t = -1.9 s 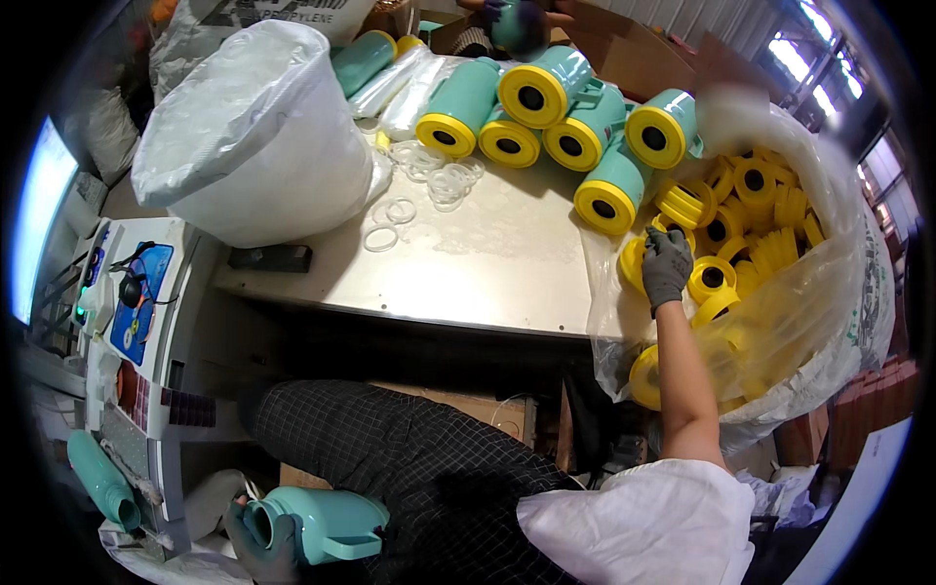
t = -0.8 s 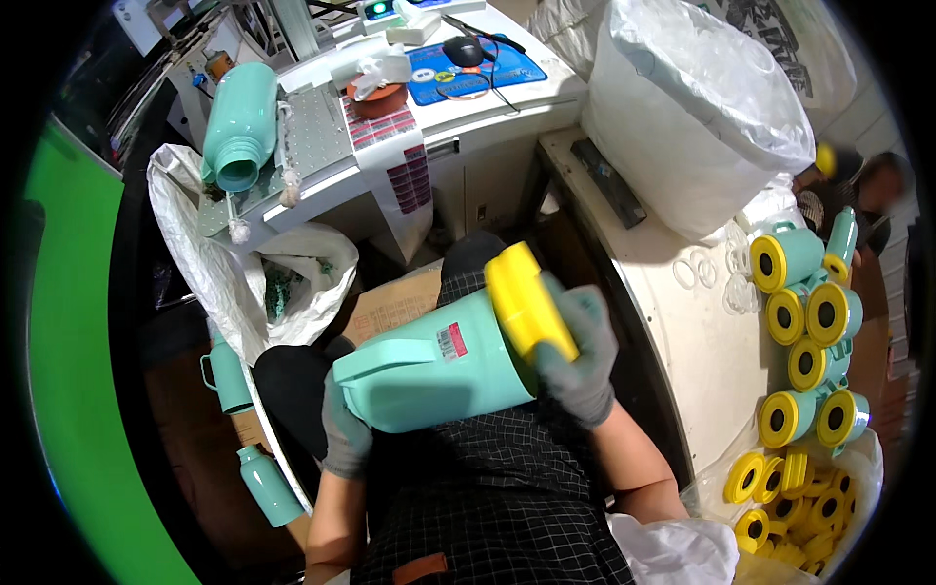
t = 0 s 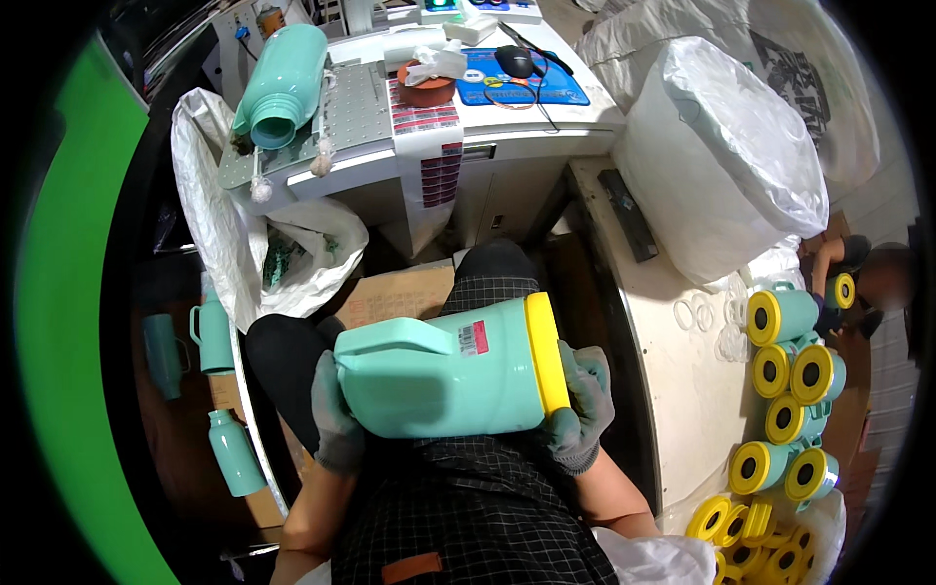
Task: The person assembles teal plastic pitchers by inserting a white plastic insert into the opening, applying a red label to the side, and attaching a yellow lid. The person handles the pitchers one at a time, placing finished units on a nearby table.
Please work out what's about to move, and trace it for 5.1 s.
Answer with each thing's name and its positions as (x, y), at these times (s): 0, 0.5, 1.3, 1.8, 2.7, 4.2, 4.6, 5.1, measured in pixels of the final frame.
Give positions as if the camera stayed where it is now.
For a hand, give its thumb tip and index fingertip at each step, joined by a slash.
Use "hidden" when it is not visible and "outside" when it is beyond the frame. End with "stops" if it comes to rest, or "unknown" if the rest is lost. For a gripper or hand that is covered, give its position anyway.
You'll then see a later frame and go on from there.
teal pitcher: (439, 373) (451, 381) (685, 384) (783, 254) stops
teal pitcher: (214, 333) (214, 333) (214, 333) (214, 333) (206, 355) (386, 393) (363, 379) (361, 408)
yellow lid: (547, 355) (562, 387) (703, 308) (768, 259) stops
teal plastic scrap: hidden hidden hidden hidden hidden (478, 426) (469, 379) (313, 240)
left hand: (332, 359)/(352, 345) (327, 351)/(341, 342) (531, 454)/(518, 366) (313, 335)/(288, 316) (210, 353)/(210, 356) (464, 437)/(446, 335) (456, 415)/(412, 337) (474, 450)/(440, 374)
right hand: (544, 417)/(552, 354) (607, 416)/(587, 373) (671, 373)/(672, 351) (640, 312)/(639, 298) (408, 347)/(393, 351) (477, 430)/(468, 406) (459, 380)/(468, 367) (347, 252)/(338, 193)

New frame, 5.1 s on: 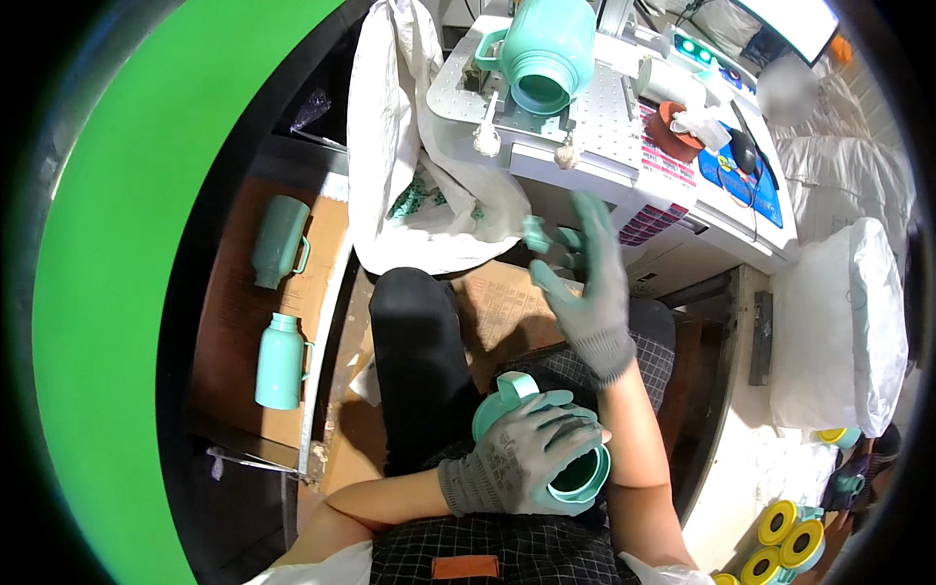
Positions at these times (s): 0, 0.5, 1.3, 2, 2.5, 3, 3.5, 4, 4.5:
teal pitcher: (538, 439) (647, 432) (677, 441) (632, 434) (610, 431) (616, 447) (639, 442) (673, 413) (674, 413)
white plastic ring insert: hidden hidden (749, 419) (611, 398) hidden hidden hidden hidden hidden
left hand: (586, 499)/(601, 425) (597, 465)/(621, 393) (600, 458)/(654, 385) (575, 461)/(581, 432) (567, 399)/(581, 379) (594, 402)/(606, 387) (644, 390)/(653, 324) (629, 239)/(618, 203) (631, 217)/(631, 170)
right hand: (566, 264)/(593, 206) (656, 412)/(649, 405) (742, 428)/(748, 423) (578, 475)/(604, 438) (546, 451)/(573, 430) (558, 457)/(590, 442) (676, 486)/(646, 472) (620, 492)/(682, 468) unknown

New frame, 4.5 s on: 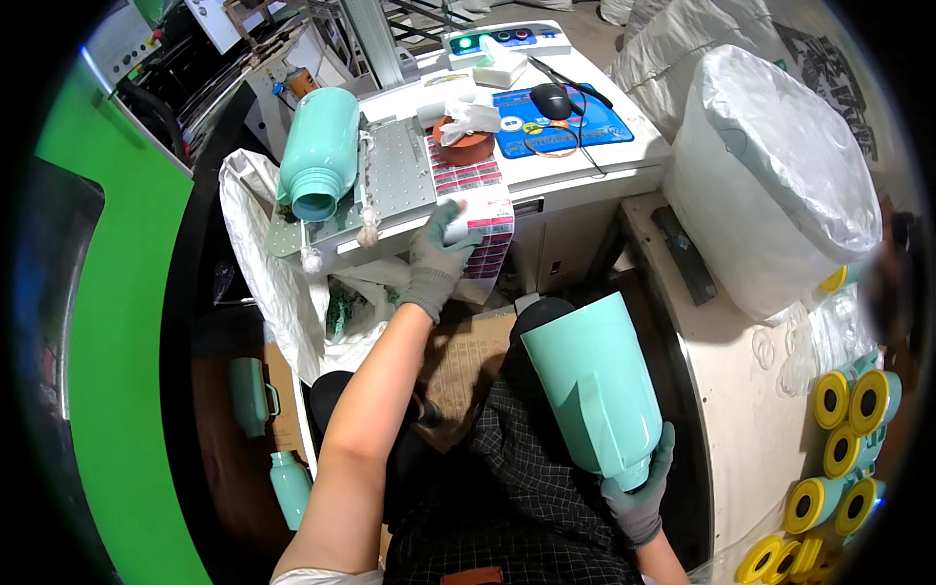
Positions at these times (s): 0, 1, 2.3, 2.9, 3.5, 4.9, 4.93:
teal pitcher: (320, 149) (320, 149) (324, 136) (402, 483) (405, 468) (441, 449) (432, 445)
teal pitcher: (595, 393) (589, 393) (653, 361) (305, 171) (319, 150) stops
red barcode label: hidden (549, 367) (670, 296) hidden hidden hidden hidden
left hand: (475, 237)/(451, 198) (530, 366)/(540, 373) (312, 207)/(330, 173) (426, 476)/(371, 412) (387, 455)/(365, 404) (405, 395)/(406, 355) (403, 394)/(400, 354)

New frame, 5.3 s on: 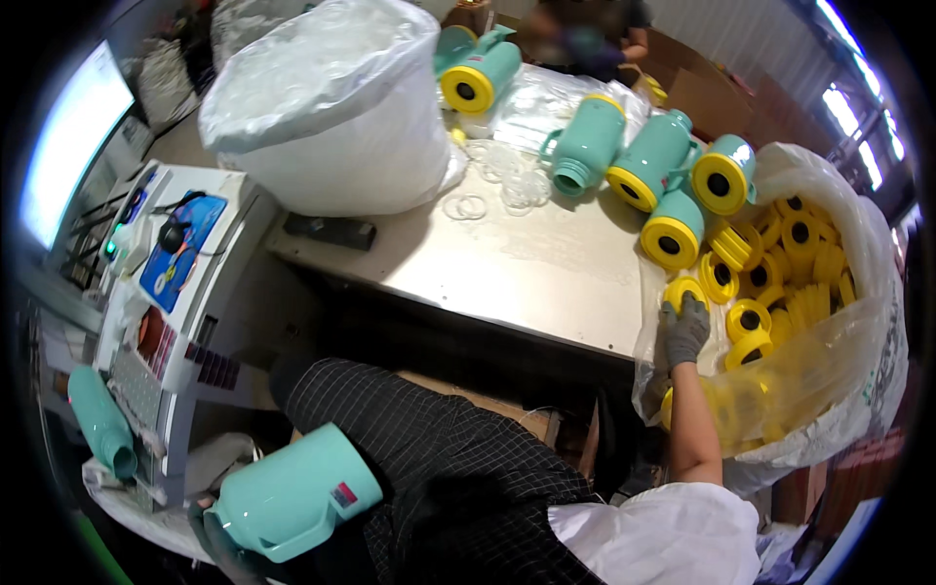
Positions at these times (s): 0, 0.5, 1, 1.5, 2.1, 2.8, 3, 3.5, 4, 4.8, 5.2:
teal pitcher: (292, 497) (302, 456) (313, 487) (311, 490) (340, 471) (359, 449) (360, 441) (557, 92) (547, 99) (526, 113) (526, 113)
teal pitcher: outside outside outside outside outside outside outside outside outside (315, 524) (361, 473)
yellow lid: (683, 298) (293, 383) (303, 430) (317, 426) (398, 395) (423, 388) (414, 370) (549, 153) (538, 148) (520, 141) (520, 141)
red barcode label: (342, 496) (312, 440) (324, 456) (325, 454) (361, 432) (384, 422) (387, 415) hidden hidden hidden hidden
left hand: (219, 517)/(213, 500) (276, 515)/(276, 494) (288, 530)/(295, 516) (282, 543)/(284, 532) (280, 523)/(293, 515) (299, 494)/(306, 483) (298, 499)/(301, 482) (342, 488)/(313, 463) outside (369, 569)/(334, 569) (350, 534)/(287, 537)
right hand: (664, 304)/(684, 290) (335, 401)/(318, 345) (352, 456)/(324, 405) (357, 440)/(337, 398) (391, 369)/(363, 361) (414, 348)/(385, 321) (428, 380)/(415, 342) (581, 155)/(557, 157) (345, 428)/(331, 431) (249, 461)/(239, 434) (396, 432)/(365, 412)

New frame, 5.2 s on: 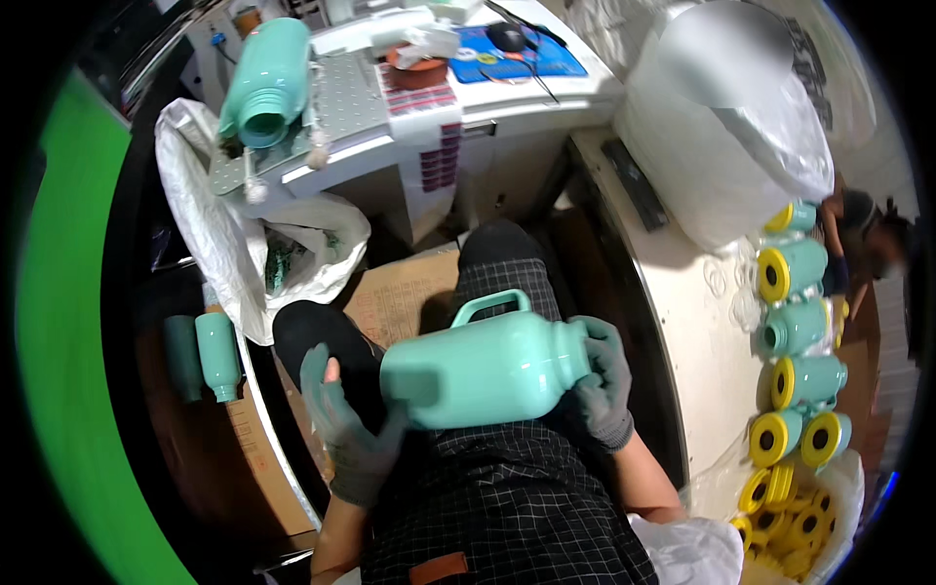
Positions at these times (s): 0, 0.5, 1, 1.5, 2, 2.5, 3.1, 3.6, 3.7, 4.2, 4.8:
teal pitcher: (483, 369) (456, 401) (439, 407) (403, 421) (408, 408) (427, 394) (438, 375) (421, 378) (418, 376) (429, 397) (527, 376)
white plastic ring insert: hidden hidden hidden hidden hidden (717, 302) (461, 333) hidden hidden hidden hidden
teal plastic scrap: hidden hidden (530, 445) (378, 245) hidden hidden hidden hidden hidden hidden hidden
left hand: (424, 408)/(366, 358) (544, 435)/(562, 347) (513, 443)/(508, 361) (474, 469)/(454, 390) (440, 425)/(435, 353) (463, 417)/(470, 345) (460, 417)/(452, 376) (431, 399)/(426, 358) (420, 387)/(416, 360) (426, 374)/(430, 357) (535, 422)/(531, 363)
right hand: (578, 377)/(569, 339) (550, 417)/(550, 407) (517, 447)/(515, 424) (402, 270)/(406, 202) (620, 296)/(621, 290) (715, 299)/(719, 297) (470, 418)/(471, 373) (432, 440)/(440, 406) (429, 438)/(438, 403) (432, 440)/(458, 416) (614, 374)/(584, 374)

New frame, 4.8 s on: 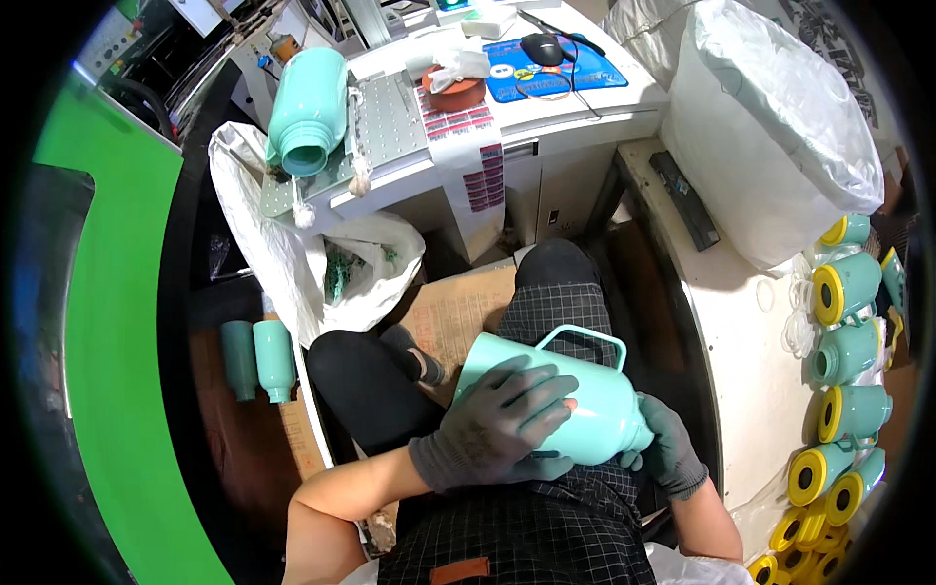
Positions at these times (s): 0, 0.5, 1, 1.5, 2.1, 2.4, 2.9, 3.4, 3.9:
teal pitcher: (309, 108) (309, 108) (309, 108) (309, 108) (309, 108) (309, 108) (272, 322) (403, 419) (421, 414)
teal pitcher: (556, 402) (628, 346) (603, 340) (602, 336) (593, 338) (641, 303) (492, 128) (305, 106) (304, 107)
red barcode label: hidden hidden (450, 175) (526, 283) (556, 304) (659, 233) (428, 79) hidden hidden
left hand: (558, 449)/(557, 391) (472, 207)/(470, 197) (465, 183)/(453, 159) (506, 281)/(511, 283) (527, 306)/(512, 309) (379, 213)/(342, 168) (322, 384)/(255, 350) (417, 411)/(379, 362) (395, 412)/(379, 354)
right hand: (649, 401)/(623, 399) (667, 431)/(703, 383) (613, 444)/(677, 362) (584, 434)/(672, 379) (583, 434)/(659, 385) (645, 397)/(684, 334) (525, 235)/(582, 129) (321, 165)/(281, 133) (319, 201)/(293, 165)

